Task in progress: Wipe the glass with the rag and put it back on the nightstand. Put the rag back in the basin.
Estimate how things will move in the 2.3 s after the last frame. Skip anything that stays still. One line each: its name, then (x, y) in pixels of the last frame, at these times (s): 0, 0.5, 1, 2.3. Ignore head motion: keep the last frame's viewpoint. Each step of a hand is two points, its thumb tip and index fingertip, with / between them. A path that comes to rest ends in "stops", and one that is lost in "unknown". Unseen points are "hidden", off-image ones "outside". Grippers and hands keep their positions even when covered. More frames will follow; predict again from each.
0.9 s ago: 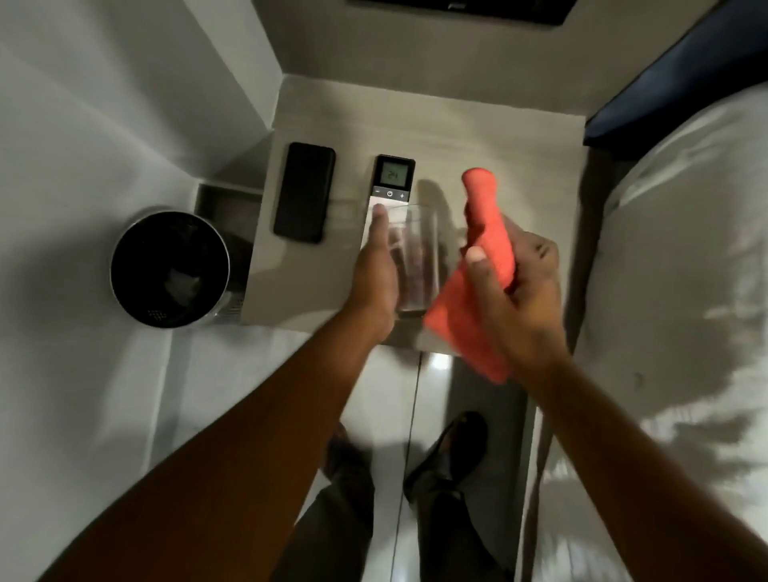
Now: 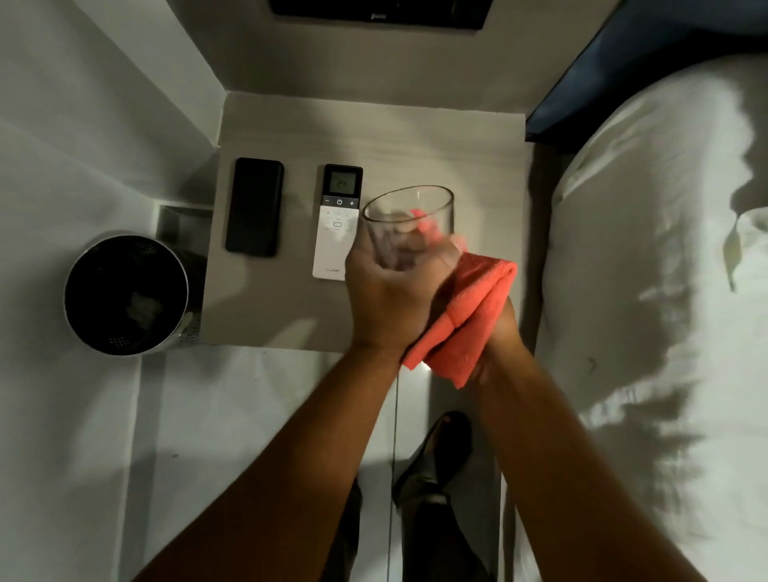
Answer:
clear drinking glass: (409, 230) (445, 189) (416, 173) hidden
coral red rag: hidden hidden (496, 306) outside
left hand: (452, 241)/(427, 229) (466, 218)/(431, 179) (439, 200)/(409, 157) outside

